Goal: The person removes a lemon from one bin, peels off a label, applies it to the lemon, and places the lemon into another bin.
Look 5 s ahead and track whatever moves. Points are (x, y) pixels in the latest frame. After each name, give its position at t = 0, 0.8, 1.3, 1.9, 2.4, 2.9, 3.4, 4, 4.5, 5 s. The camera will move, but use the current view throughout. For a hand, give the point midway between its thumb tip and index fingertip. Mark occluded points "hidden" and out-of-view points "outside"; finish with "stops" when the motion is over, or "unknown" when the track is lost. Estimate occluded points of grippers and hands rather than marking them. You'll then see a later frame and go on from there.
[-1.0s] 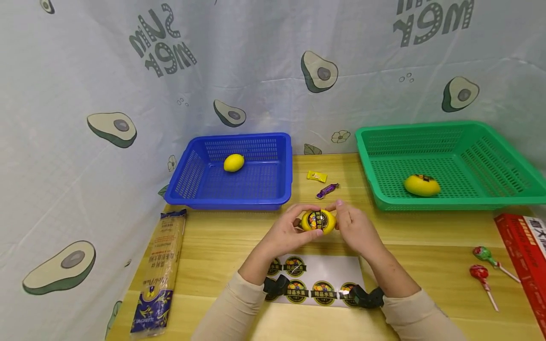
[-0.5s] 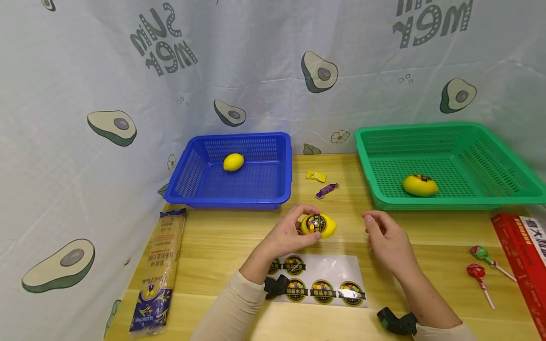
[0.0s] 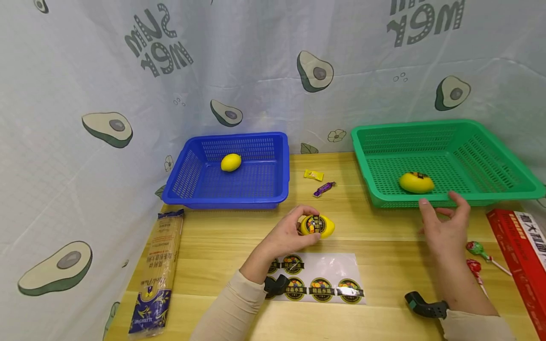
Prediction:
yellow lemon: (317, 226) (326, 221) (361, 180) (396, 171) (393, 177) (392, 187) (384, 183) stops
left hand: (330, 228) (342, 220) (374, 179) (412, 172) (410, 179) (414, 175) (394, 193) (319, 191) (252, 142) (240, 134)
right hand: (450, 197) (456, 191) (459, 190) (462, 189) (463, 190) (462, 189) (462, 188) (344, 206) (289, 192) (282, 192)

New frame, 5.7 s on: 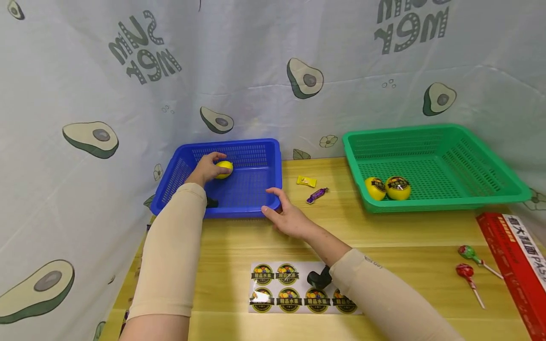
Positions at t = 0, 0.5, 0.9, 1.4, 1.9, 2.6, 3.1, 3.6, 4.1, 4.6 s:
yellow lemon: (224, 170) (224, 169) (224, 170) (229, 158) (219, 166) (250, 237) (305, 229) (317, 217) stops
round black and gold label: (287, 275) (287, 275) (287, 275) (287, 275) (287, 275) (287, 275) (287, 275) (287, 275) (287, 275) (300, 271)
white sheet of labels: (305, 288) (305, 288) (305, 288) (305, 288) (305, 288) (305, 288) (305, 288) (305, 288) (305, 288) (319, 283)
left hand: (236, 163) (236, 166) (236, 168) (241, 157) (235, 165) (267, 240) (322, 229) (331, 213) (298, 250) (307, 275)
right hand: (273, 200) (274, 200) (274, 200) (273, 200) (273, 200) (306, 208) (341, 259) (324, 267) (309, 270) (320, 266)

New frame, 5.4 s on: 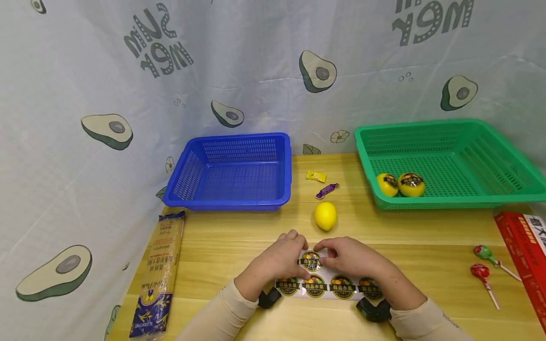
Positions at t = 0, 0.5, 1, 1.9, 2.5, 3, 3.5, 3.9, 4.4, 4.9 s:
round black and gold label: (310, 261) (309, 261) (314, 260) (319, 236) (327, 210) (330, 207) (327, 206) (326, 207) (325, 209) (328, 204)
left hand: (318, 267) (318, 267) (318, 268) (321, 239) (330, 214) (331, 207) (328, 206) (327, 207) (327, 209) (332, 202)
right hand: (326, 260) (326, 260) (331, 256) (340, 239) (345, 214) (350, 210) (347, 210) (347, 211) (345, 213) (348, 203)

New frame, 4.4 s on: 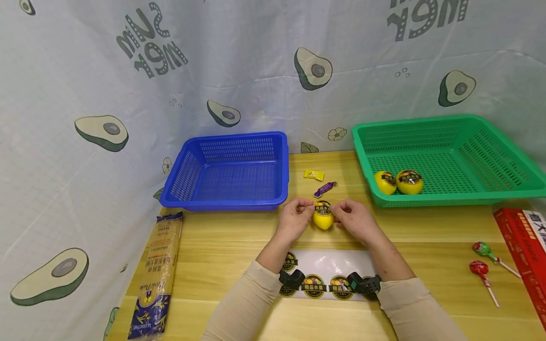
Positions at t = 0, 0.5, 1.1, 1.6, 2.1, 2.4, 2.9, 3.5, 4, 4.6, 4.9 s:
yellow lemon: (322, 215) (325, 211) (338, 206) (338, 210) (337, 211) (334, 211) (334, 211) (329, 212) (321, 218) (323, 219) (328, 217)
round black and gold label: (322, 207) (325, 203) (339, 204) (338, 209) (336, 210) (335, 210) (337, 211) (333, 211) (325, 221) (322, 220) (328, 218)
left hand: (325, 208) (329, 201) (340, 201) (342, 203) (340, 203) (339, 203) (339, 204) (336, 202) (342, 217) (333, 209) (337, 209)
right hand: (343, 211) (346, 201) (345, 198) (345, 202) (345, 200) (346, 199) (353, 200) (349, 199) (339, 201) (340, 199) (346, 196)

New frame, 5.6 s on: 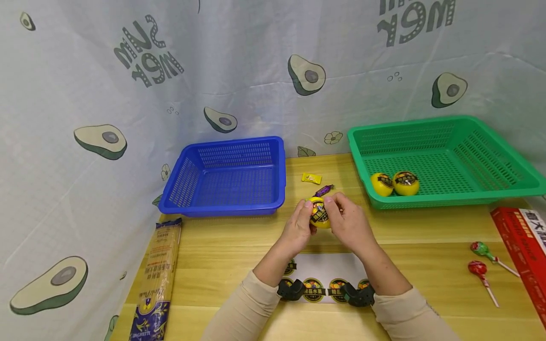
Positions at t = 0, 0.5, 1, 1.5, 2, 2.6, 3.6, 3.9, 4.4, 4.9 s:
yellow lemon: (320, 212) (324, 214) (321, 204) (328, 207) (324, 209) (326, 209) (329, 214) (343, 197) (376, 156) (381, 159)
round black and gold label: (318, 212) (329, 218) (321, 203) (327, 208) (326, 208) (326, 210) (330, 215) (346, 197) (381, 157) (386, 158)
left hand: (325, 207) (334, 209) (328, 201) (331, 205) (334, 202) (337, 213) (343, 214) (359, 194) (391, 153) (395, 155)
right hand: (336, 205) (345, 203) (350, 194) (338, 197) (347, 196) (391, 207) (458, 189) stops

